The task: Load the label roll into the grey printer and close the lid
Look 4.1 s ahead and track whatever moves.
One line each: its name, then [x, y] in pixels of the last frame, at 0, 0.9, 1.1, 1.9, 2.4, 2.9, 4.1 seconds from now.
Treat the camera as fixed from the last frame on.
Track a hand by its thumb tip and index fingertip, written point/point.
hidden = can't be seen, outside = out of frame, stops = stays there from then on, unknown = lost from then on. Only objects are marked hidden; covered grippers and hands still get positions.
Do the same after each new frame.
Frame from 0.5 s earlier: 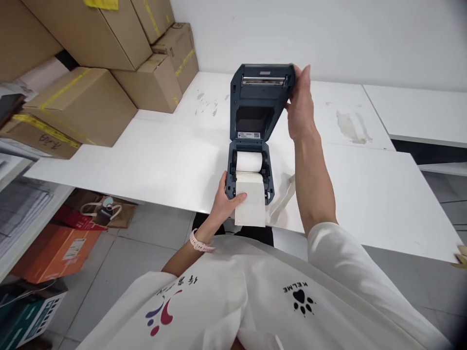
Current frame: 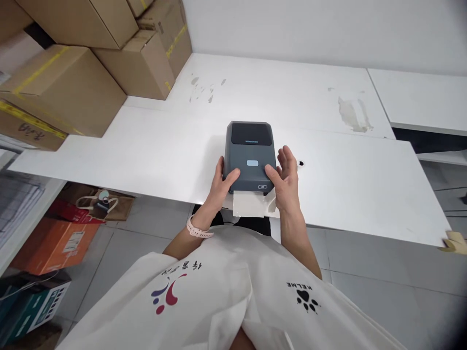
grey label printer with hinged lid: [250, 157] [249, 163] [249, 163] [248, 160] [249, 161] [249, 160] [250, 139]
left hand: [233, 168]/[222, 154] [243, 205]/[238, 206] [252, 204]/[247, 214] [228, 184]/[222, 163] [235, 187]/[222, 166] [227, 187]/[222, 168] [231, 161]/[228, 144]
right hand: [265, 168]/[281, 148] [260, 173]/[264, 158] [259, 173]/[265, 156] [268, 174]/[274, 158] [270, 178]/[275, 162] [269, 179]/[275, 162] [242, 151]/[237, 132]

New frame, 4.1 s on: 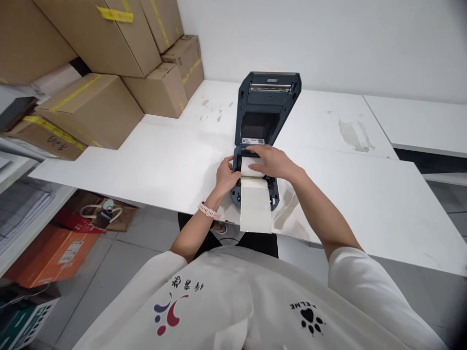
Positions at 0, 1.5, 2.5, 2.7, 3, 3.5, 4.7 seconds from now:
large white label roll: [253, 167] [296, 157] stops
small white label roll: hidden [301, 184] [252, 169] [252, 169] [253, 170] stops
left hand: [238, 175]/[236, 159] [238, 174]/[235, 158] [239, 174]/[235, 159] [244, 173]/[237, 156] [247, 171]/[236, 154] [246, 172]/[236, 154] [252, 203]/[232, 177]
right hand: [250, 166]/[246, 148] [299, 191]/[295, 184] [255, 193]/[248, 187] [250, 215]/[247, 195] [257, 205]/[250, 199] [251, 215]/[254, 204] [334, 74]/[296, 75]

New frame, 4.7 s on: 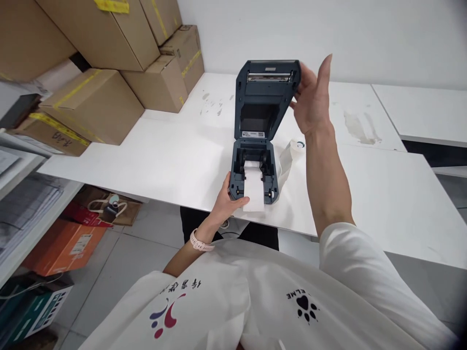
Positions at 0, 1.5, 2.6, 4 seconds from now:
grey label printer with hinged lid: [254, 151] [256, 166] [256, 164] [254, 147]
small white label roll: [252, 165] hidden hidden [291, 176]
left hand: [250, 195]/[231, 170] [249, 204]/[246, 221] unknown
right hand: [336, 57]/[296, 61] [269, 183]/[274, 168] [283, 180]/[284, 165] [292, 181]/[279, 171]

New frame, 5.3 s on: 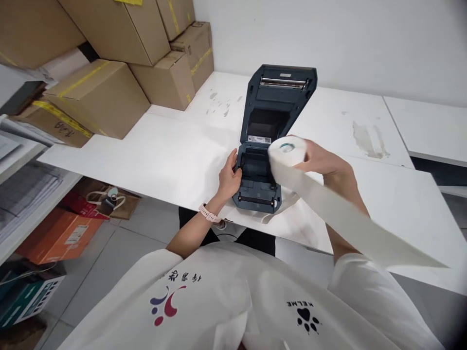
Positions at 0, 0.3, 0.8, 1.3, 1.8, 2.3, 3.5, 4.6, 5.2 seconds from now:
grey label printer with hinged lid: [259, 156] [261, 155] [259, 154] [261, 153] [260, 155] [264, 168] stops
left hand: [243, 167]/[237, 149] [242, 166]/[230, 149] [243, 166]/[236, 150] [242, 165]/[242, 156] [252, 199]/[234, 175] [227, 180]/[223, 167] [240, 195]/[234, 186] [240, 197]/[234, 176] [232, 188]/[236, 166]

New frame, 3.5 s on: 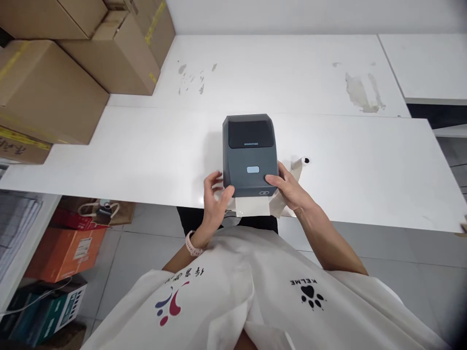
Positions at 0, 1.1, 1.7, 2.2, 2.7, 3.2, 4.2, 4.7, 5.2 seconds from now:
grey label printer with hinged lid: [250, 157] [250, 156] [251, 155] [246, 134] stops
large white label roll: [246, 150] [246, 150] [246, 150] [246, 150] [245, 149] [312, 127] [291, 130] stops
small white label roll: [304, 161] [304, 161] [304, 161] hidden hidden hidden [307, 163] [243, 151] [243, 154]
left hand: [231, 186]/[223, 176] [231, 189]/[221, 166] [220, 182]/[220, 155] [229, 158]/[224, 140] [226, 159]/[229, 145] [227, 159]/[227, 143] [227, 159]/[225, 141] [229, 159]/[225, 141] [235, 157]/[225, 140]
right hand: [263, 175]/[262, 156] [263, 165]/[275, 139] [294, 165]/[284, 141] [278, 43]/outside [240, 161]/[230, 142] [301, 149]/[292, 110] [305, 171]/[294, 160] [242, 154]/[233, 148] [250, 188]/[242, 179]

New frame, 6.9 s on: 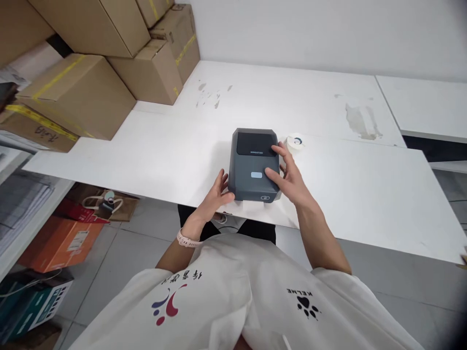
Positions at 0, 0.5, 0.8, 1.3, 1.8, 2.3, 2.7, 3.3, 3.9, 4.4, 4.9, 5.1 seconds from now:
grey label printer with hinged lid: [255, 165] [255, 165] [254, 165] [255, 164] [255, 165] [257, 149] [255, 143] stops
large white label roll: [295, 145] [295, 145] [295, 145] [295, 145] [295, 145] [295, 145] [295, 145] [295, 145] [295, 145] [304, 146] [254, 156] [251, 157]
small white label roll: [251, 162] [251, 162] [251, 162] [251, 162] [251, 162] [251, 162] [251, 162] [308, 180] [307, 162] stops
left hand: [237, 191]/[225, 166] [247, 179]/[237, 163] [235, 190]/[228, 185] [255, 205]/[248, 221] [226, 185]/[227, 172] [241, 160]/[233, 143] [241, 164]/[235, 138] [238, 164]/[234, 140] [236, 165]/[236, 142] [240, 161]/[231, 139] stops
right hand: [269, 166]/[272, 146] [268, 177]/[271, 158] [268, 178]/[276, 156] [262, 173]/[279, 151] [269, 171]/[281, 153] [300, 137]/[305, 109] [262, 139]/[254, 136] [301, 188]/[294, 175] [305, 168]/[309, 155] [296, 136]/[294, 128] [246, 170]/[243, 155] [244, 166]/[240, 150]

